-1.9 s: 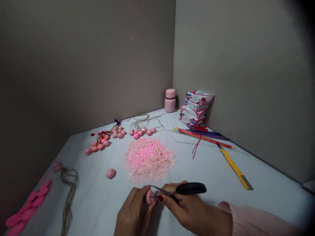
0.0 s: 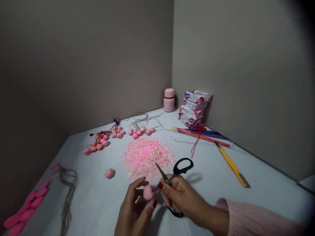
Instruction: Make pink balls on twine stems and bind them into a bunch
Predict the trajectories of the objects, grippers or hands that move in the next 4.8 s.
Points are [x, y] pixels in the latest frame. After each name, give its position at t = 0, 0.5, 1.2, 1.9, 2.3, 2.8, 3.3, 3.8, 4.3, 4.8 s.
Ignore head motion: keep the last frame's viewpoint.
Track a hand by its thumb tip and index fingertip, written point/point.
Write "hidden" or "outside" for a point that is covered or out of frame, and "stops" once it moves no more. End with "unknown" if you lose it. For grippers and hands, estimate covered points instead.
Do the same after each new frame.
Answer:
black-handled scissors: [168, 182] [168, 191] [163, 183] [173, 180] [173, 188] [170, 191] [170, 196] [169, 190] [175, 195] [173, 201]
pink ball: [148, 193] [147, 200] [145, 199] [144, 191] [146, 195] [147, 197] [145, 200] [145, 197] [147, 193] [147, 202]
left hand: [150, 198]/[146, 182] [145, 187]/[155, 194] [151, 194]/[151, 200] [146, 187]/[149, 183] [151, 198]/[150, 189] [148, 198]/[150, 189] [143, 190]/[150, 208] [148, 193]/[151, 189] [152, 193]/[151, 184] [146, 188]/[154, 196]
right hand: [157, 182]/[164, 203] [157, 192]/[164, 209] [155, 183]/[156, 200] [162, 178]/[170, 201] [161, 188]/[168, 206] [159, 192]/[164, 207] [159, 199]/[165, 215] [158, 191]/[162, 207] [160, 193]/[154, 202] [158, 200]/[155, 213]

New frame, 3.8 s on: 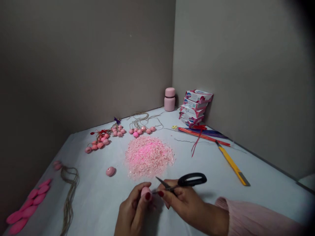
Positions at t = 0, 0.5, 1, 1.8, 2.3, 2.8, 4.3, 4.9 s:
black-handled scissors: [170, 188] [175, 193] [173, 198] [172, 186] [172, 196] [169, 188] [170, 184] [175, 177]
pink ball: [146, 194] [147, 190] [148, 199] [148, 190] [148, 191] [147, 192] [149, 190] [138, 186]
left hand: [149, 190]/[152, 187] [153, 191]/[152, 182] [147, 186]/[155, 193] [146, 187]/[152, 185] unknown
right hand: [159, 189]/[163, 205] [160, 190]/[154, 200] [159, 198]/[156, 210] [161, 187]/[164, 203] [160, 196]/[159, 208] [159, 188]/[162, 202] [161, 186]/[167, 201] [164, 177]/[170, 197]

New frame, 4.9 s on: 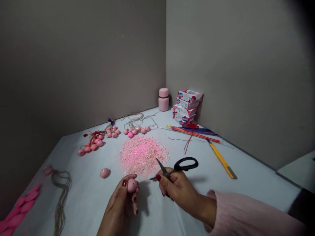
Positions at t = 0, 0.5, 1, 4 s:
black-handled scissors: [167, 174] [164, 175] [165, 175] [181, 161]
pink ball: [132, 186] [131, 196] [136, 189] hidden
single piece of twine: [198, 142] [198, 142] [198, 142] [204, 169]
left hand: [130, 179]/[135, 177] [129, 185]/[139, 182] [142, 191]/[143, 186] unknown
right hand: [157, 175]/[163, 194] [155, 175]/[164, 194] [156, 174]/[164, 190] [156, 168]/[153, 173]

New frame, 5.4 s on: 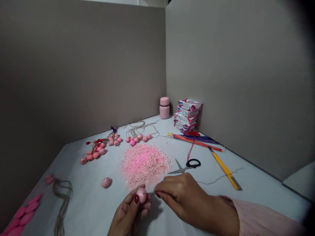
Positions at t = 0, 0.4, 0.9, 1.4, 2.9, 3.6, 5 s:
pink ball: [141, 195] [146, 201] [146, 201] [147, 200] [143, 210] [143, 201] [143, 207]
single piece of twine: [201, 183] [200, 186] [205, 194] [202, 196] [198, 190] stops
left hand: [142, 195]/[144, 188] [148, 201]/[147, 193] unknown
right hand: [159, 194]/[158, 201] [160, 198]/[157, 208] [160, 203]/[154, 210] [157, 197]/[154, 204] [157, 205]/[155, 214] [155, 200]/[154, 209] [159, 203]/[157, 211]

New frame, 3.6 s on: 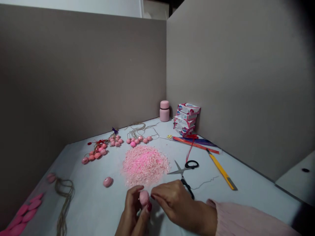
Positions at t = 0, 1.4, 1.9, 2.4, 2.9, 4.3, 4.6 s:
pink ball: [144, 198] [144, 204] [134, 197] [137, 197] hidden hidden hidden
single piece of twine: [196, 189] [196, 188] [193, 183] [193, 184] [196, 191] [206, 189] [196, 184]
left hand: [146, 197]/[145, 192] [144, 193]/[147, 212] [135, 187]/[136, 208] [143, 195]/[142, 202] [148, 208]/[151, 221] [151, 209]/[153, 207] unknown
right hand: [156, 197]/[155, 206] [159, 200]/[157, 208] [161, 192]/[159, 199] [160, 187]/[159, 194] [155, 201]/[152, 207] [165, 207]/[159, 214] [164, 208]/[157, 215]

